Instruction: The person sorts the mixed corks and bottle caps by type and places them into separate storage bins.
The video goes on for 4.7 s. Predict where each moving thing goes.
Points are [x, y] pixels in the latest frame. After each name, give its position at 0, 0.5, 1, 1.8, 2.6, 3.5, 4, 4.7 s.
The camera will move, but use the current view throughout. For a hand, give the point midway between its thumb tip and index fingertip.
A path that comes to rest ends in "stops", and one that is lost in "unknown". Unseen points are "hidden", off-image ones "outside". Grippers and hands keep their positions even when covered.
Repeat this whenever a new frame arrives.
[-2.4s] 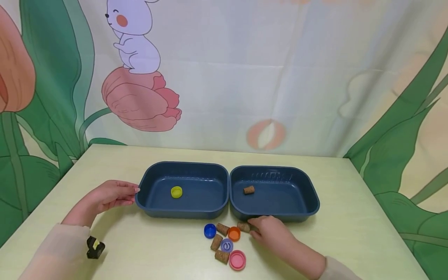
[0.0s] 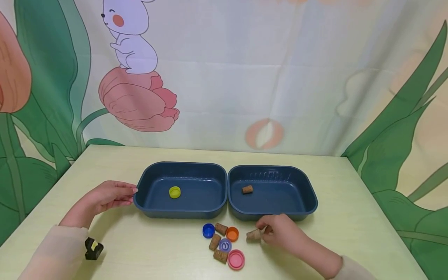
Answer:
light brown cork: [253, 235] [259, 236] [265, 221] [267, 197] [264, 177] [262, 188] [258, 194] [259, 195]
right hand: [251, 225] [255, 225] [261, 211] [261, 188] [258, 170] [253, 180] [251, 185] [251, 185]

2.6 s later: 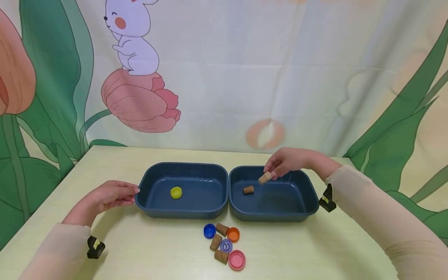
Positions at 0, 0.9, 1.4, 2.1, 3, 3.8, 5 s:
light brown cork: [265, 177] [263, 189] [259, 194] [260, 196] [257, 193] stops
right hand: [259, 171] [254, 180] [252, 185] [253, 186] [256, 175] [264, 172] [246, 226]

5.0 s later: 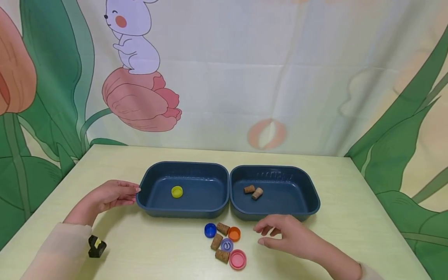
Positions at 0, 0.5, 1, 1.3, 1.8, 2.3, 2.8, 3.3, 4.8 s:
pink bottle cap: [237, 260] [237, 260] [237, 260] [237, 260] [237, 260] [238, 259] [240, 255] [241, 232] [209, 154]
right hand: [247, 226] [239, 241] [235, 245] [233, 247] [233, 248] [233, 247] [235, 243] [236, 224] [208, 154]

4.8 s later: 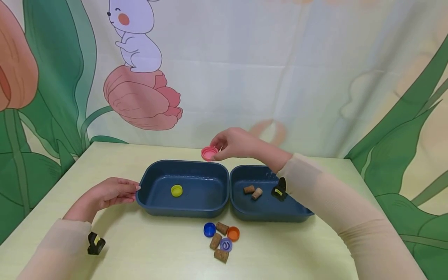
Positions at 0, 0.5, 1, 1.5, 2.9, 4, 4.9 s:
pink bottle cap: [209, 153] [199, 155] [192, 162] [192, 168] [190, 182] [185, 182] [183, 182]
right hand: [209, 153] [199, 154] [193, 159] [192, 166] [191, 177] [187, 178] [186, 177]

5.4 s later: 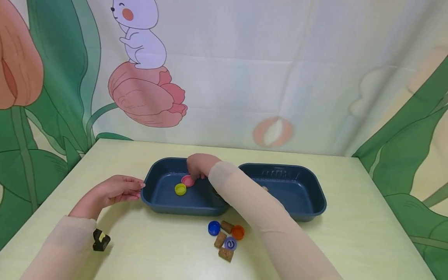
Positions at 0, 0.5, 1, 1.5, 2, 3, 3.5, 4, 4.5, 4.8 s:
right hand: [192, 174] [190, 162] [195, 154] [207, 159] [215, 170] [236, 215] [235, 225] [237, 221] [233, 221] [232, 224]

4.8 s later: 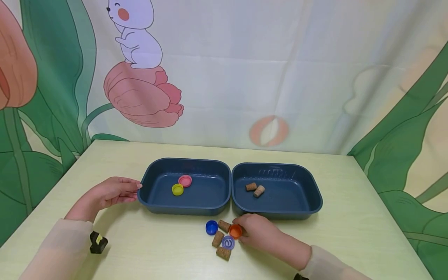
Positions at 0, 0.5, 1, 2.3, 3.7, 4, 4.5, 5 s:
orange bottle cap: [235, 231] [237, 229] [240, 232] [238, 201] [211, 168] [205, 166] [196, 166] [193, 169]
right hand: [229, 223] [230, 223] [234, 223] [233, 197] [208, 165] [203, 163] [195, 164] [193, 166]

